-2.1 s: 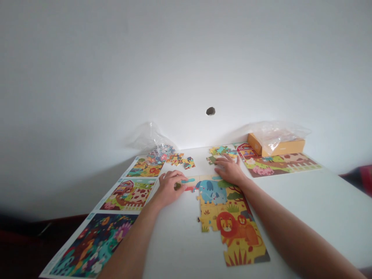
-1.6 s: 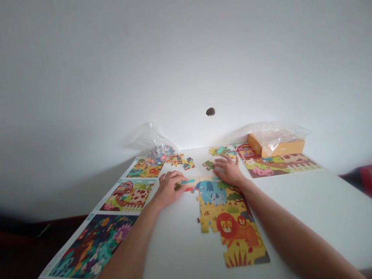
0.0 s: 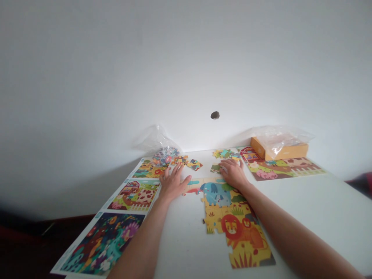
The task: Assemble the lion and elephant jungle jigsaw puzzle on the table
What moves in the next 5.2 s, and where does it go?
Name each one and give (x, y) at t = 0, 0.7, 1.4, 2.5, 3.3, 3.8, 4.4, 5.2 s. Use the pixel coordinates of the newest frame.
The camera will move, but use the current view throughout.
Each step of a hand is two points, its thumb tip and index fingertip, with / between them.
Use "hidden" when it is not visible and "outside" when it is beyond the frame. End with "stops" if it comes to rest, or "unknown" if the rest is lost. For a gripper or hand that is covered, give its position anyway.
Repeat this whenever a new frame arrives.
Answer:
teal and green puzzle piece: hidden hidden hidden hidden hidden (209, 163) (220, 160) hidden
yellow puzzle piece with teal and green foliage: (225, 154) (217, 159) (209, 162) (208, 163) (205, 167) (192, 167) stops
left hand: (189, 177)/(185, 166) (190, 176)/(188, 169) (203, 189)/(205, 176) (199, 182)/(200, 174) (197, 179)/(197, 163) (185, 171)/(185, 169) stops
right hand: (222, 168)/(219, 165) (218, 165)/(217, 161) (214, 172)/(208, 164) (222, 162)/(222, 160) (210, 172)/(205, 161) (210, 170)/(210, 164) (219, 162)/(219, 155) (214, 166)/(213, 162)

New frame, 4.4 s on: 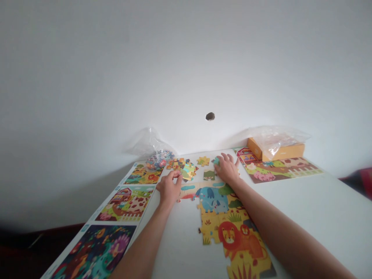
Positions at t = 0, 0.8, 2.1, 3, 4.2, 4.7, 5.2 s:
yellow puzzle piece with green plant: (203, 161) (206, 163) (210, 163) (196, 174) (210, 205) (213, 242) (216, 261)
left hand: (179, 176)/(180, 174) (180, 176)/(180, 175) (183, 178)/(180, 172) (191, 183)/(190, 166) (204, 212)/(203, 192) (202, 208)/(203, 200) (202, 215)/(203, 201)
right hand: (216, 165)/(216, 158) (210, 169)/(209, 165) (215, 167)/(212, 159) (205, 177)/(200, 170) (213, 197)/(214, 196) (217, 231)/(217, 227) (219, 246)/(221, 242)

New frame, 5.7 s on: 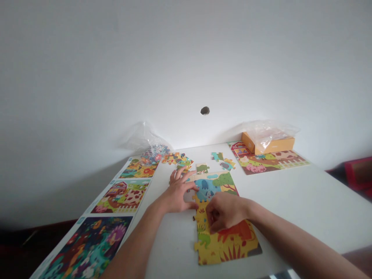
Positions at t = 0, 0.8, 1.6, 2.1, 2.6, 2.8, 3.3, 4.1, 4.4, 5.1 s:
left hand: (196, 209)/(198, 193) (196, 209)/(198, 193) (197, 211)/(198, 193) (197, 211)/(197, 193) (196, 211)/(198, 193) (196, 212)/(198, 193) (196, 212)/(198, 193) (197, 211)/(197, 194) (194, 204)/(198, 190) (177, 178)/(182, 174)
right hand: (213, 234)/(211, 226) (212, 237)/(206, 225) (215, 249)/(211, 243) (220, 255)/(215, 247) (223, 247)/(220, 240) (219, 241)/(216, 235) (215, 240)/(203, 230) (208, 239)/(200, 234) (207, 233)/(194, 216) (210, 222)/(197, 196)

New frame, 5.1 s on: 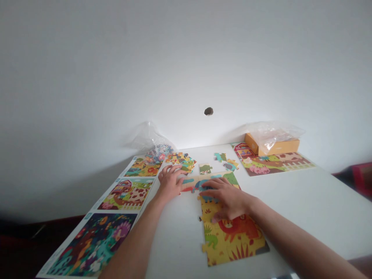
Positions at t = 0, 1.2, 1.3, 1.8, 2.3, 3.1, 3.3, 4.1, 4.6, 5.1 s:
yellow and teal puzzle piece with grey hippo: (231, 165) (230, 165) (230, 164) (228, 160) (226, 159) (201, 181) (200, 179) (199, 180) (199, 180) (200, 188)
left hand: (180, 178)/(185, 174) (176, 175)/(179, 170) (178, 175)/(179, 171) (179, 175)/(179, 171) (179, 175)/(179, 171) (200, 192)/(198, 173) (196, 188)/(195, 170) (197, 189)/(195, 171) (196, 188)/(194, 169) (181, 175)/(185, 171)
right hand: (213, 222)/(199, 196) (232, 165)/(233, 158) (233, 165)/(234, 157) (231, 163)/(230, 154) (229, 161)/(232, 151) (207, 180)/(205, 173) (208, 187)/(203, 169) (207, 188)/(203, 171) (206, 187)/(204, 169) (209, 195)/(204, 178)

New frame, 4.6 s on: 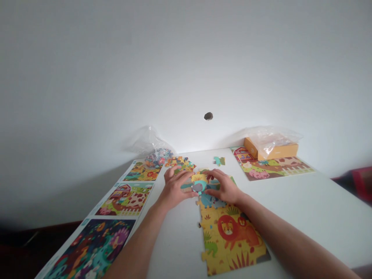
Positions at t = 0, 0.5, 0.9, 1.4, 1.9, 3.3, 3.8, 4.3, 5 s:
yellow and teal puzzle piece with grey hippo: (199, 184) (200, 193) (216, 168) (229, 166) hidden (227, 165) stops
left hand: (196, 193)/(194, 173) (181, 179)/(185, 176) (181, 179)/(183, 177) (182, 179)/(183, 177) (182, 179)/(183, 178) (183, 183)/(188, 177) (182, 180)/(188, 174) (181, 181)/(185, 174) (185, 181)/(187, 173)
right hand: (206, 192)/(204, 174) (209, 200)/(204, 182) (217, 175)/(220, 166) (230, 170)/(234, 162) (220, 164)/(222, 154) unknown

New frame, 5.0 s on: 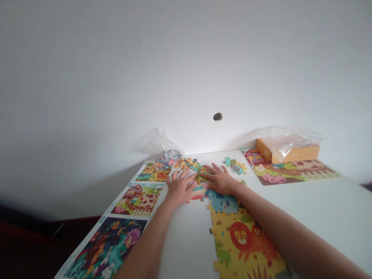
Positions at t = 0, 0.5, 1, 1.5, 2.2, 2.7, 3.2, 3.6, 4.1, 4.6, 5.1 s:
green treetop puzzle piece: hidden hidden hidden hidden hidden (212, 161) (213, 162) (213, 160) (215, 160) (209, 170) hidden
yellow puzzle piece with teal and green foliage: (201, 170) (208, 164) (211, 166) stops
yellow puzzle piece with dark zebra markings: hidden (194, 163) (200, 167) (198, 171) (204, 170) (201, 171) stops
orange patterned puzzle piece: (183, 164) (183, 164) (186, 170) (188, 168) (191, 171) (191, 172) (190, 170) (189, 169) (188, 166) stops
left hand: (195, 183)/(197, 174) (194, 181)/(194, 172) (193, 180)/(194, 174) (187, 178)/(184, 171) (187, 178)/(185, 170) (186, 178)/(184, 171) (185, 179)/(186, 170) (185, 179)/(189, 172) (186, 181)/(195, 176) (188, 179)/(191, 175) (192, 180)/(197, 175)
right hand: (205, 185)/(200, 174) (213, 174)/(207, 170) (212, 175)/(205, 170) (211, 173)/(210, 174) (214, 169)/(213, 166) (216, 165)/(216, 168) (218, 162)/(218, 164) (219, 163)/(219, 165) (220, 161)/(220, 164) (211, 171)/(210, 173) (215, 170)/(217, 159)

